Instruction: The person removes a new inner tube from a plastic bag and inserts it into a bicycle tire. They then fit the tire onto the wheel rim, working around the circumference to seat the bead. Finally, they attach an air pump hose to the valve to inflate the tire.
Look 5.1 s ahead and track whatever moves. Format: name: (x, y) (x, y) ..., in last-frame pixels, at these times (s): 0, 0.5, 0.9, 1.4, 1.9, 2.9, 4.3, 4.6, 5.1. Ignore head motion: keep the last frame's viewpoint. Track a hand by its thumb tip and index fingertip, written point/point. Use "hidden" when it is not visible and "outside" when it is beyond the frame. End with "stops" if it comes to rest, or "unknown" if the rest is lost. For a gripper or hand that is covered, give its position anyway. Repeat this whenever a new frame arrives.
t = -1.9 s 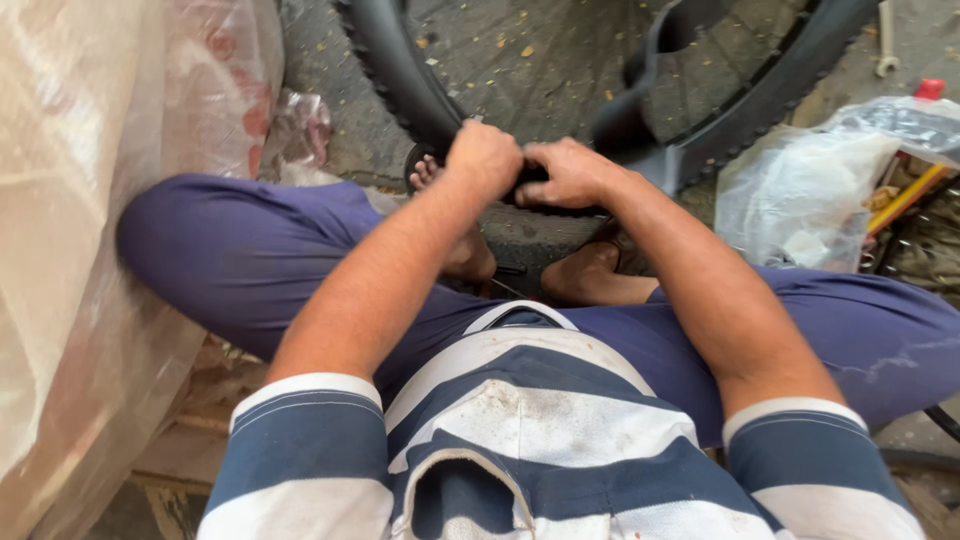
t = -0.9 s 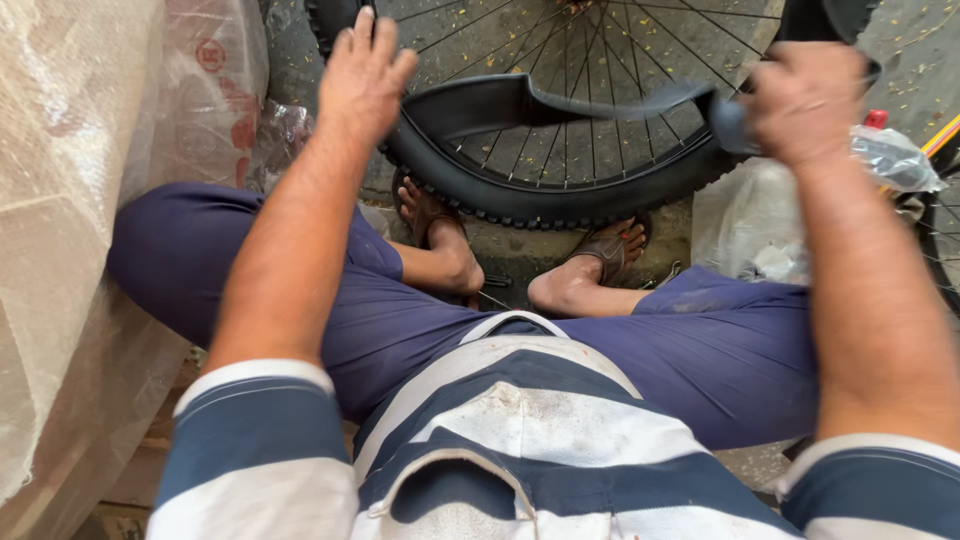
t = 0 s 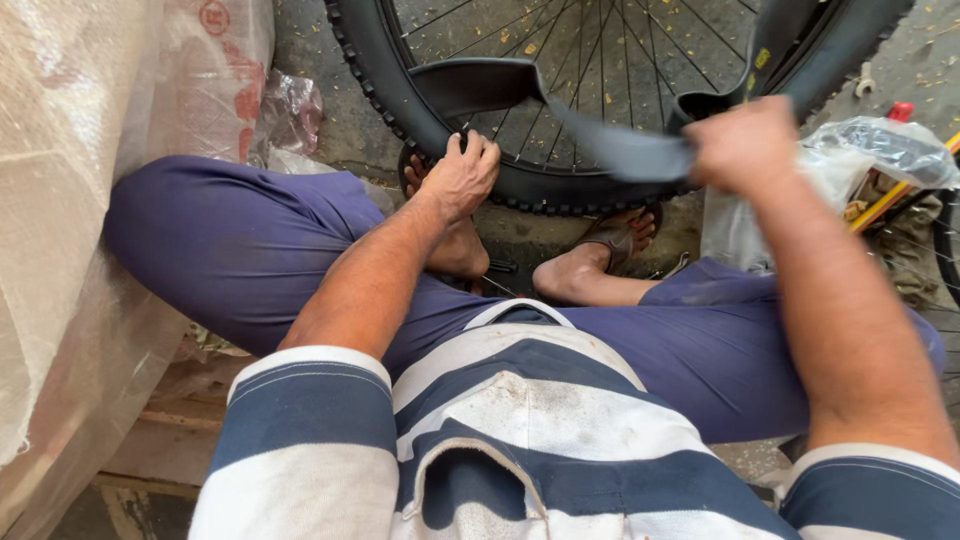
spoked bicycle wheel with fat black tire: (607, 67) (608, 50) (610, 54) (614, 49) (617, 42) (582, 49) (572, 54) (565, 55) (557, 65)
black rubber inner tube: (645, 153) (668, 116) (670, 123) (682, 127) (796, 36) (497, 123) (547, 105) (428, 98) (425, 88)
left hand: (487, 177)/(491, 148) (501, 174)/(501, 155) (502, 174)/(500, 163) (482, 159)/(482, 155) (573, 244)/(591, 197) (446, 22)/(435, 26) (466, 145)/(496, 98) (575, 236)/(580, 191) (563, 226)/(579, 204)
right hand: (699, 165)/(697, 150) (550, 107)/(563, 44) (561, 174)/(532, 166) (526, 231)/(525, 197) (720, 155)/(720, 153) (621, 195)/(654, 126) (650, 170)/(638, 153) (641, 183)/(632, 171) (624, 183)/(630, 180)

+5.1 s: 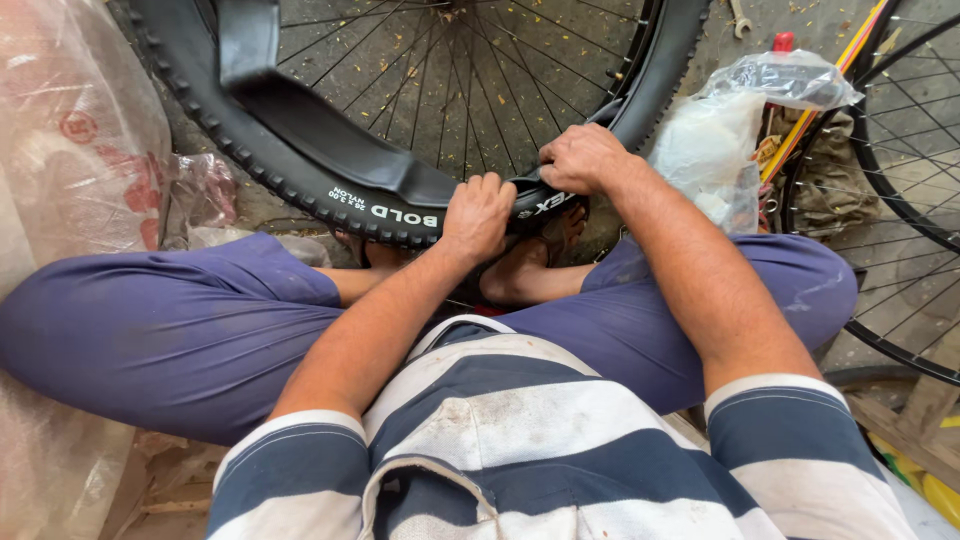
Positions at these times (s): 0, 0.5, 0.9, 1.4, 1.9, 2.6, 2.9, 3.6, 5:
spoked bicycle wheel with fat black tire: (442, 78) (437, 86) (449, 82) (478, 89) (475, 72) (474, 97) (470, 94) (455, 84) (468, 75)
black rubber inner tube: (322, 132) (320, 121) (314, 123) (424, 164) (418, 151) (324, 122) (315, 119) (300, 113) (391, 134)
left hand: (496, 227)/(504, 203) (500, 245)/(501, 216) (512, 249)/(505, 210) (384, 154)/(397, 117) (375, 156)/(355, 114) (405, 213)/(418, 191) (403, 230)/(419, 207) (398, 254)/(420, 229) (307, 156)/(276, 95)
right hand: (538, 173)/(546, 168) (542, 205)/(562, 188) (575, 187)/(577, 182) (604, 129)/(608, 120) (468, 199)/(465, 165) (478, 194)/(469, 183) (470, 220)/(464, 195) (493, 254)/(479, 223) (533, 178)/(514, 120)

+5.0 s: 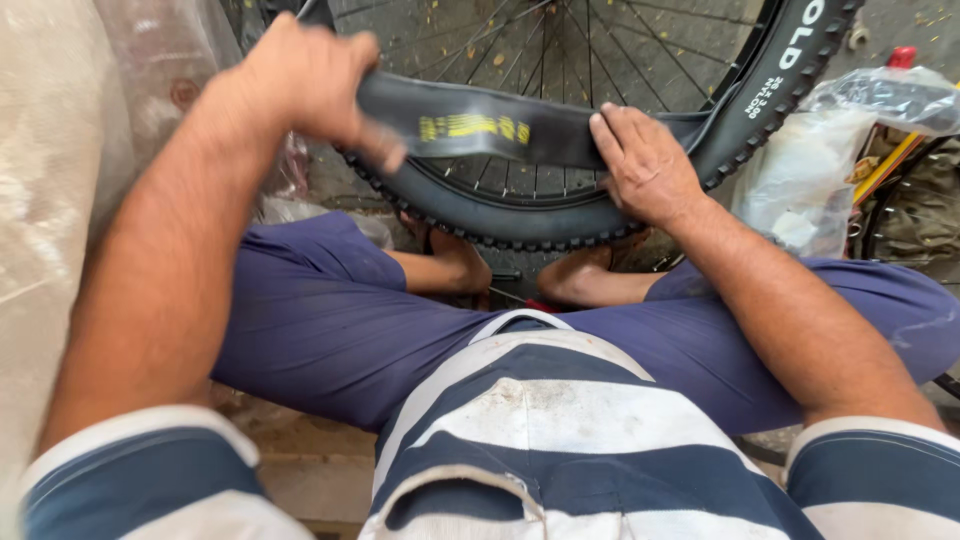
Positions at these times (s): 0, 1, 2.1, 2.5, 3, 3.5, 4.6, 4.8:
spoked bicycle wheel with fat black tire: (555, 72) (549, 97) (549, 106) (545, 107) (540, 108) (555, 101) (555, 119) (565, 112)
black rubber inner tube: (473, 126) (427, 166) (421, 150) (411, 146) (398, 135) (410, 144) (430, 150) (426, 151)
left hand: (391, 142)/(368, 78) (536, 251)/(542, 214) (547, 265)/(550, 211) (524, 272)/(524, 214) (534, 275)/(532, 236) (568, 275)/(557, 237) (523, 247)/(532, 230) (515, 250)/(519, 225)
right hand: (606, 182)/(597, 122) (606, 191)/(606, 179) (599, 212)/(602, 193) (608, 254)/(602, 216) (651, 239)/(657, 194) (699, 223)/(699, 186) (568, 250)/(573, 227) (585, 259)/(581, 232)

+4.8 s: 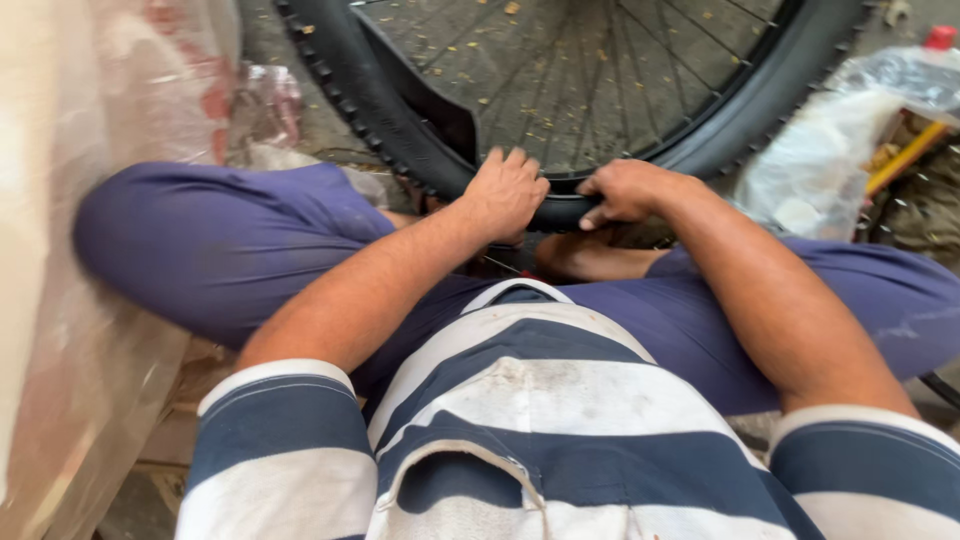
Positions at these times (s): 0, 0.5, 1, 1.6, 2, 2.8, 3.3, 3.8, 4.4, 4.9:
spoked bicycle wheel with fat black tire: (578, 72) (598, 24) (612, 16) (611, 8) (603, 22) outside outside hidden outside outside
black rubber inner tube: (427, 105) (503, 138) hidden hidden hidden hidden hidden hidden hidden hidden
left hand: (515, 218)/(520, 191) (436, 148)/(433, 143) (449, 148)/(456, 136) (422, 169)/(431, 134) (430, 145)/(427, 125) outside outside unknown
right hand: (586, 231)/(583, 203) (573, 216)/(568, 155) (512, 219)/(490, 176) (476, 206)/(457, 178) (650, 214)/(651, 165) outside outside outside outside (454, 64)/(448, 4)

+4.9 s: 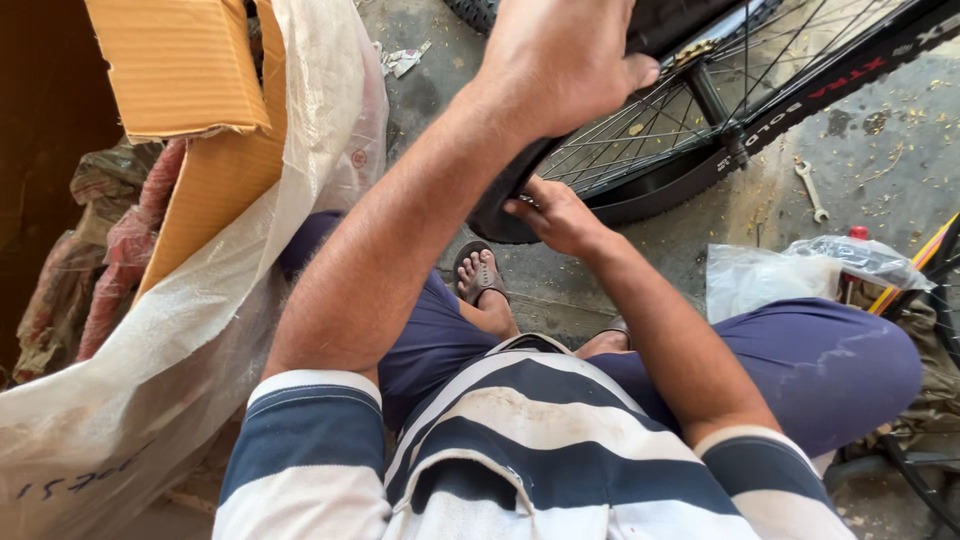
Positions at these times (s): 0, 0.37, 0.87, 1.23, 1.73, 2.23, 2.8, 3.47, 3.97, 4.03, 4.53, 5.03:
spoked bicycle wheel with fat black tire: (705, 98) (747, 107) (688, 109) (662, 108) (647, 126) (718, 96) (697, 89) (694, 98) (747, 113) (734, 103) (723, 87) (697, 108)
right hand: (509, 206)/(510, 176) (532, 204)/(532, 181) (754, 104)/(802, 55) (471, 188)/(465, 155) (479, 243)/(475, 198) (608, 197)/(634, 151) (512, 157)/(524, 116) (492, 206)/(489, 175) (627, 155)/(629, 137) (699, 126)/(703, 106) (525, 136)/(512, 110) (539, 166)/(552, 137)

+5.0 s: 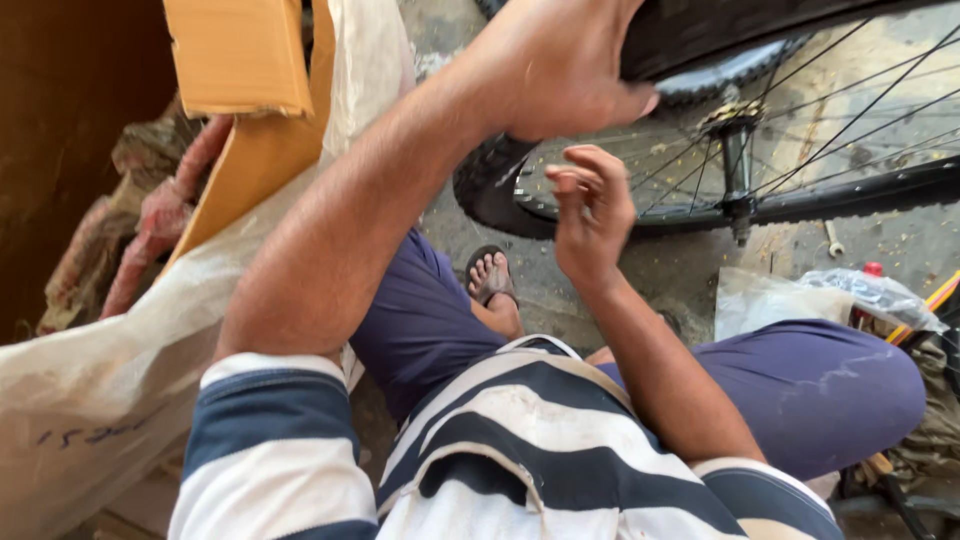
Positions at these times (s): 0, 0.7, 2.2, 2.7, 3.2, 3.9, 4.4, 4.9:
spoked bicycle wheel with fat black tire: (727, 127) (737, 124) (744, 104) (716, 145) (724, 129) (798, 88) (808, 96) (723, 100)
left hand: (643, 102)/(620, 44) (684, 184)/(670, 23) (610, 95)/outside (624, 103)/(610, 86) unknown
right hand: (567, 171)/(582, 145) (586, 182)/(617, 154) (559, 156)/(563, 137) (521, 182)/(522, 167) (598, 163)/(624, 132) (752, 76)/(787, 30) (666, 100)/(688, 76) (609, 58)/(593, 35)

